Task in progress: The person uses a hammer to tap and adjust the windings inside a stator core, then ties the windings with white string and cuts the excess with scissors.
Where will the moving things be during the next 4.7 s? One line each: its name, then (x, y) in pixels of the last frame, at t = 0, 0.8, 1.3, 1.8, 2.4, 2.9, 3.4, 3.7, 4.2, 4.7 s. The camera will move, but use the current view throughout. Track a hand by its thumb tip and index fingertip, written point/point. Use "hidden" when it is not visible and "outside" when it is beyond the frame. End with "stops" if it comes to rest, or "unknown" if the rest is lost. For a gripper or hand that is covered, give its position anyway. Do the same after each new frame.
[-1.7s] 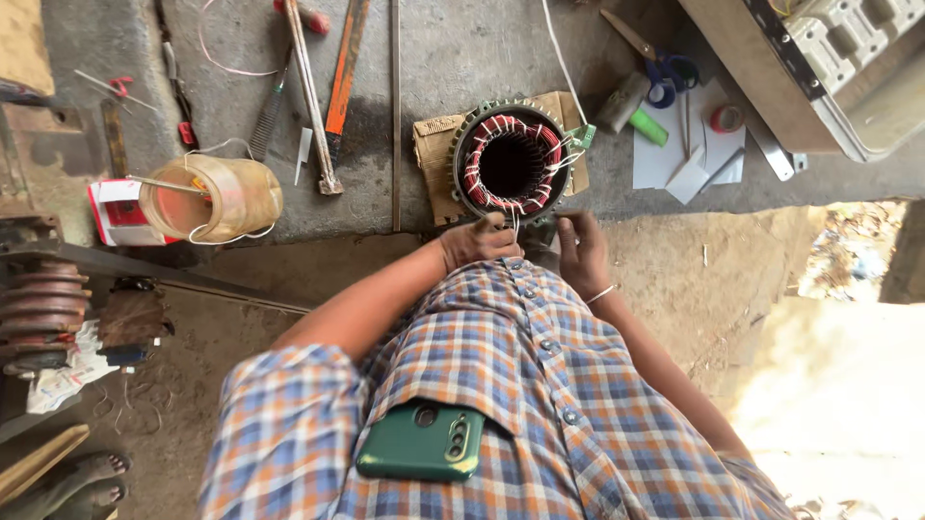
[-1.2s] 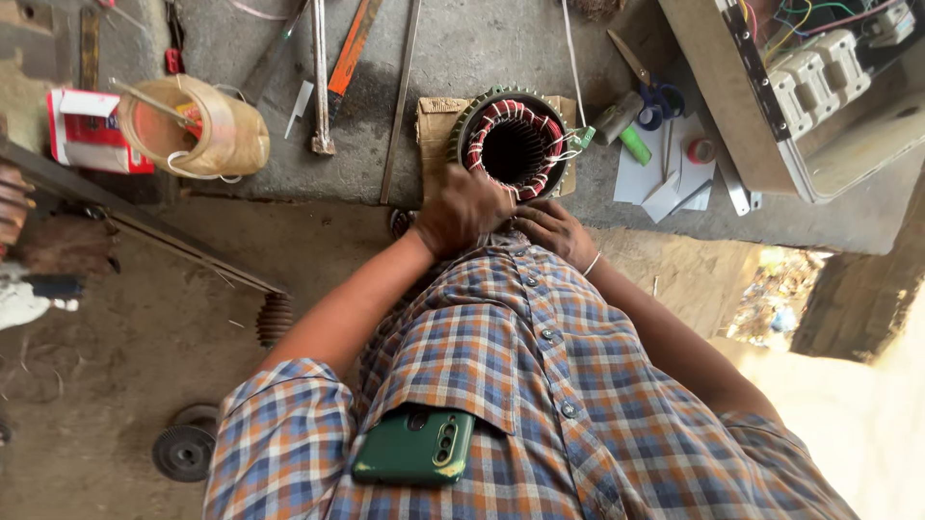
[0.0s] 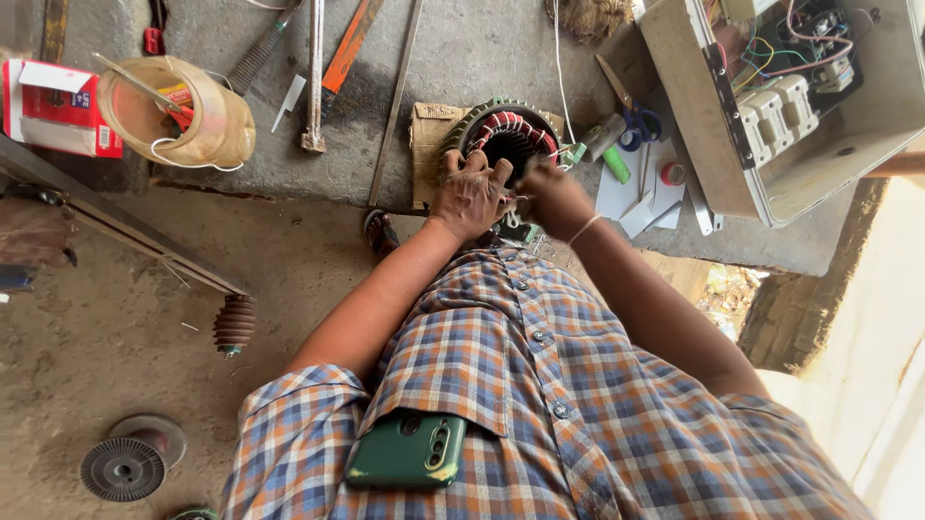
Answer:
green-handled hammer: (608, 144) (608, 144) (608, 144) (608, 144) (608, 144) (608, 144) (608, 144) (608, 144) (603, 142) (537, 208)
short white binding string: (515, 207) (505, 193) (500, 194) (499, 201) (517, 219) (523, 201) (525, 200) (553, 207) (515, 186) (522, 182)
left hand: (500, 198)/(504, 167) (504, 202)/(502, 166) (500, 205)/(485, 197) (508, 206)/(495, 193) (511, 212)/(500, 204) (516, 209)/(497, 198) (512, 203)/(498, 197) (535, 203)/(540, 205) (500, 192)/(487, 178) (516, 164)/(486, 165)
right hand: (522, 172)/(526, 173) (524, 157)/(520, 153) (499, 177)/(520, 170) (504, 181)/(523, 188) (519, 234)/(510, 246) (531, 196)/(535, 195) (538, 207)/(545, 186) (561, 213)/(562, 191) (600, 162)/(617, 147) (548, 232)/(550, 235)

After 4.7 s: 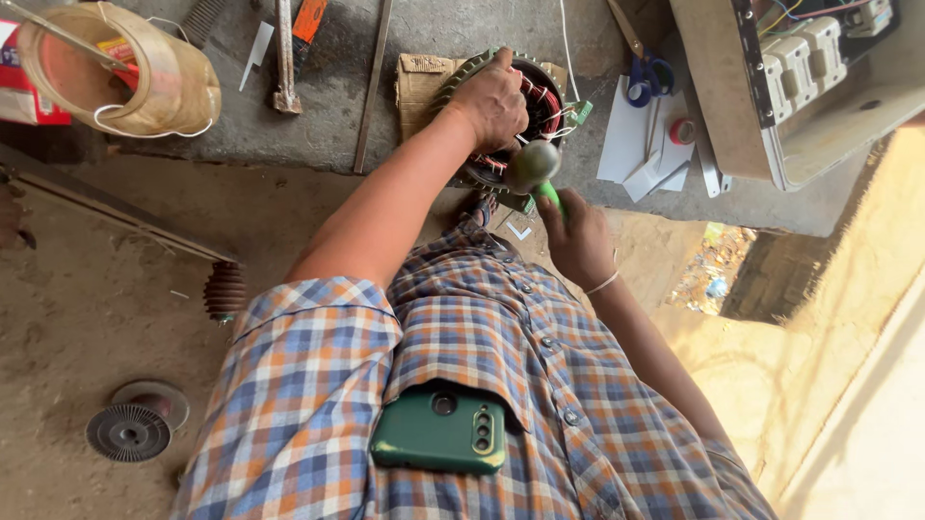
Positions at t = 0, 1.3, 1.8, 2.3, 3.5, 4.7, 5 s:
green-handled hammer: (536, 175) (549, 144) (548, 175) (610, 150) (620, 110) stops
short white binding string: (520, 142) (521, 183) (518, 185) (512, 178) (517, 164) (536, 169) (533, 142)
long white string: (567, 52) (567, 52) (567, 52) (567, 52) hidden outside outside
left hand: (514, 122)/(481, 123) (510, 213)/(509, 217) (507, 206)/(503, 211) (508, 206)/(503, 206) (516, 190)/(507, 192) (523, 146)/(510, 159) (518, 144)/(509, 159)
right hand: (548, 201)/(550, 203) (562, 168)/(567, 165) (549, 200)/(555, 182) (587, 168)/(594, 154) unknown

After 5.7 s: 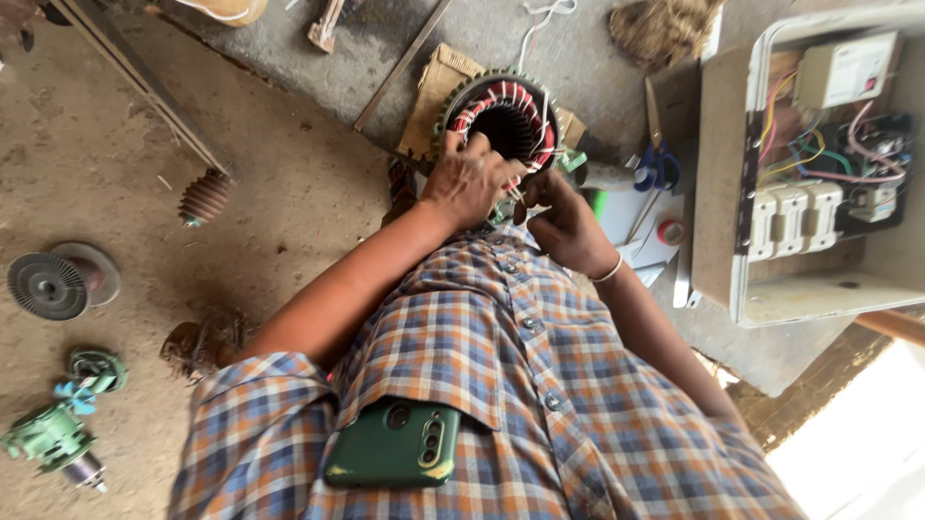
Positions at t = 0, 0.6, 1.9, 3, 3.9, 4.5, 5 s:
green-handled hammer: (606, 185) (599, 187) (485, 245) (558, 191) (524, 127) (524, 129) (562, 201)
short white binding string: (516, 191) (497, 174) (485, 186) (506, 211) (513, 205) (525, 213) (523, 218)
left hand: (502, 181)/(505, 178) (487, 152)/(472, 152) (490, 173)/(473, 165) (505, 232)/(501, 241) (510, 230)/(518, 223) (532, 242)/(534, 227) (530, 254)/(537, 228)
right hand: (534, 222)/(528, 198) (583, 205)/(606, 198) (464, 248)/(487, 247) (560, 224)/(578, 213) (526, 162)/(541, 139) (526, 163)/(540, 142) (547, 227)/(562, 213)

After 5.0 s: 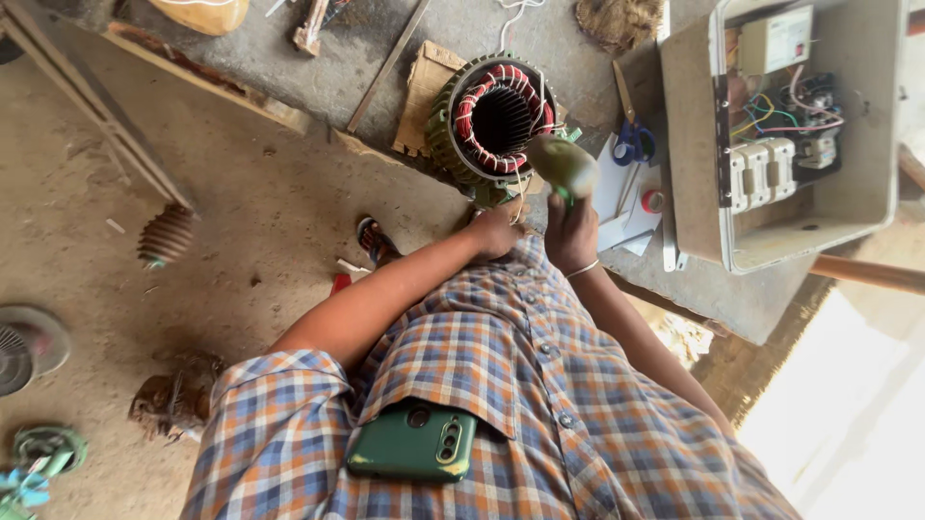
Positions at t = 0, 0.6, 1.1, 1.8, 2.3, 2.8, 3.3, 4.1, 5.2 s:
green-handled hammer: (562, 170) (614, 119) (611, 130) stops
motor stator with red windings: (496, 123) (496, 123) (496, 118) (500, 109) (502, 98) stops
short white binding string: (519, 199) (504, 175) (495, 175) (459, 152) (460, 145) (457, 156) (491, 148) (470, 150) (483, 152)
left hand: (531, 231)/(532, 207) (500, 196)/(493, 197) (486, 190)/(483, 199) (436, 154)/(433, 157) (431, 162)/(443, 158) (474, 144)/(476, 134) (475, 135)/(463, 133) (469, 146)/(470, 123) (468, 151)/(468, 137)
right hand: (549, 199)/(560, 184) (608, 139)/(633, 107) (534, 162)/(545, 128) (510, 191)/(534, 178) (457, 169)/(463, 147) (436, 200)/(449, 178) (494, 153)/(503, 154) (481, 143)/(496, 124) (478, 131)/(486, 140)

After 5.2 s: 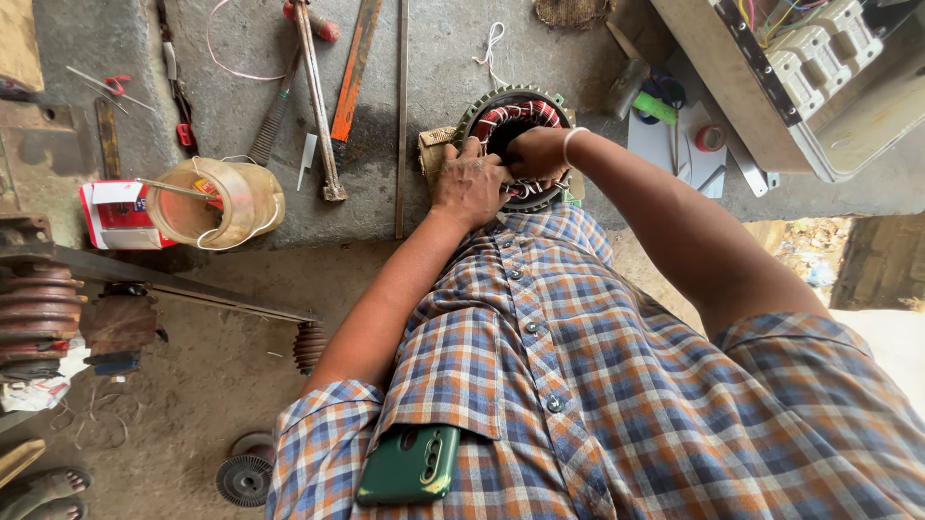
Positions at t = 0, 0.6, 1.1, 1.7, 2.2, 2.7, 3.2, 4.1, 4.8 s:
short white binding string: (520, 188) (524, 184) (523, 183) (522, 183) (519, 185) (505, 179) (522, 184) (527, 209) (528, 184)
left hand: (507, 197)/(500, 184) (508, 193)/(503, 180) (506, 192)/(503, 173) (497, 181)/(496, 183) (514, 180)/(521, 173) outside (525, 173)/(527, 160) (519, 190)/(507, 180) (519, 187)/(511, 150)
right hand: (507, 171)/(517, 172) (536, 182)/(543, 170) (518, 156)/(522, 154) (512, 155)/(538, 147) (512, 151)/(527, 147) (501, 152)/(523, 151) (529, 190)/(534, 196) (568, 197)/(569, 194) (531, 143)/(535, 140)

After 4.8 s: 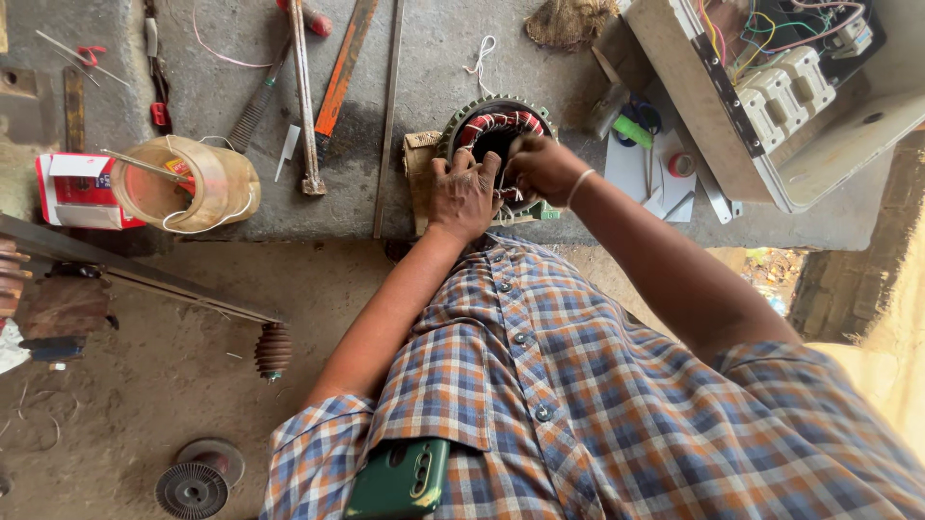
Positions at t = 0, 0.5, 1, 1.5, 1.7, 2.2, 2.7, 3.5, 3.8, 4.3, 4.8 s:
green-handled hammer: (617, 118) (617, 118) (610, 119) (530, 188) (535, 199) (592, 173) (564, 109) (527, 138) (516, 161) (535, 155) (525, 167)
short white binding string: (509, 195) (517, 176) (500, 188) (505, 175) (510, 175) (523, 198) (513, 220) stops
left hand: (500, 198)/(494, 161) (515, 167)/(511, 163) (484, 181)/(474, 163) (500, 158)/(492, 161) (504, 154)/(494, 159) (509, 212)/(504, 204) (496, 242)/(498, 243) (492, 243)/(504, 239) (497, 243)/(498, 245) (498, 237)/(500, 240) (494, 236)/(504, 233)
right hand: (513, 156)/(518, 153) (571, 132)/(577, 120) (612, 134)/(629, 125) (532, 217)/(544, 203) (531, 223)/(545, 214) (582, 203)/(583, 198) (551, 156)/(560, 137) (536, 169)/(545, 134) (533, 175)/(546, 152) (531, 189)/(527, 187) (536, 197)/(545, 170)

